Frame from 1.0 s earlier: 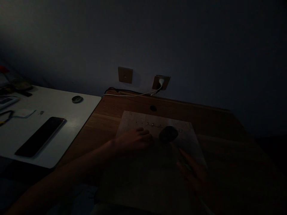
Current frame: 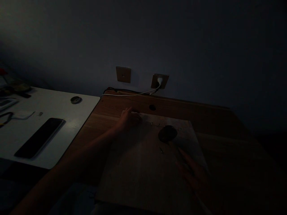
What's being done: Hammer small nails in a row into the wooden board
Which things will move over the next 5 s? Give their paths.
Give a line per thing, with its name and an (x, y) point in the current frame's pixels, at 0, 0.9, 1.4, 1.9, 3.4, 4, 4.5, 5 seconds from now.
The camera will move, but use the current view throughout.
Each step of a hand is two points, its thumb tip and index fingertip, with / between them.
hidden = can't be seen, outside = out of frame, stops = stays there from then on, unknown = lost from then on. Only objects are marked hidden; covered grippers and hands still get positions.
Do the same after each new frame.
black-headed mallet with pale handle: (178, 153) (177, 152) (163, 133) (159, 131) (178, 155) (178, 154) (177, 154) (162, 138)
left hand: (139, 121)/(140, 120) (139, 123)/(141, 121) (139, 123)/(141, 121) (139, 122)/(141, 120) (153, 152)/(157, 153) (133, 122)/(134, 124) (133, 123)/(134, 124) (134, 122)/(136, 120)
right hand: (176, 159)/(174, 147) (176, 159)/(175, 148) (159, 138)/(159, 128) (154, 136)/(154, 127) (178, 161)/(175, 150) (177, 160)/(175, 149) (176, 160)/(175, 149) (160, 142)/(160, 132)

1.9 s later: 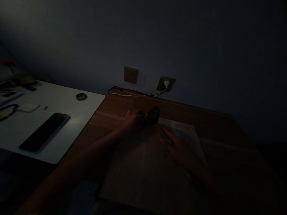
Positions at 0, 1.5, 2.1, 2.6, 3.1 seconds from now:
black-headed mallet with pale handle: (164, 133) (182, 159) (181, 157) (181, 157) (167, 141)
left hand: (143, 123)/(145, 121) (158, 154)/(161, 155) (138, 123)/(139, 125) (138, 123)/(138, 125) (139, 123)/(141, 121)
right hand: (160, 138)/(159, 129) (182, 164)/(178, 153) (181, 163)/(178, 152) (180, 163)/(178, 152) (165, 145)/(164, 134)

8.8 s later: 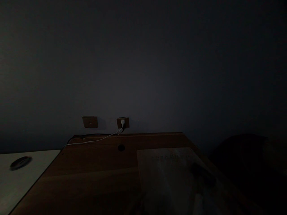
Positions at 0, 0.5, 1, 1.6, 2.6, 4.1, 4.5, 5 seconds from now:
wooden board: hidden hidden (126, 202) outside stops

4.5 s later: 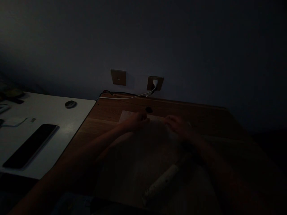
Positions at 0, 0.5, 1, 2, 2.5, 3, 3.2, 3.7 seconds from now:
wooden board: (152, 157) (152, 157) (152, 157) (154, 156) (155, 156) (139, 150) (128, 148) (104, 146)
left hand: (148, 120)/(145, 122) (155, 114)/(155, 119) unknown
right hand: (164, 118)/(166, 124) (165, 115)/(165, 119) (153, 123)/(151, 132) unknown

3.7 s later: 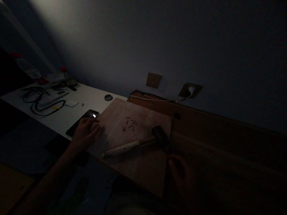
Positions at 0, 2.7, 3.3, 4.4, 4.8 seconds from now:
black-headed mallet with pale handle: (141, 143) hidden (203, 168) (177, 137) (186, 140)
wooden board: (131, 139) (172, 165) stops
small nail: hidden (158, 130) (157, 125) stops
left hand: (100, 126)/(98, 123) (156, 133)/(156, 134) (155, 126)/(158, 127) (156, 126)/(160, 116) (156, 130)/(159, 126)

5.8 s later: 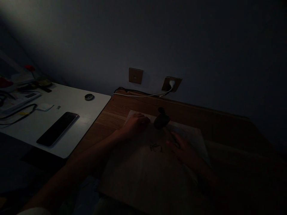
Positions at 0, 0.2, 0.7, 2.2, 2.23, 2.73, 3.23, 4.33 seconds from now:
black-headed mallet with pale handle: (172, 137) (173, 138) (167, 134) (184, 149) (184, 149) (184, 149) (184, 149) (170, 139)
left hand: (146, 124)/(149, 124) (146, 124)/(149, 125) (145, 124)/(150, 115) (150, 141)/(151, 143) (150, 140)/(151, 143) (148, 126)/(152, 124) (148, 126)/(151, 125) (150, 126)/(153, 118)
right hand: (167, 139)/(167, 133) (166, 139)/(165, 133) (163, 137)/(161, 130) (179, 149)/(177, 142) (178, 149)/(177, 142) (179, 150)/(178, 142) (179, 149)/(178, 142) (165, 141)/(165, 134)

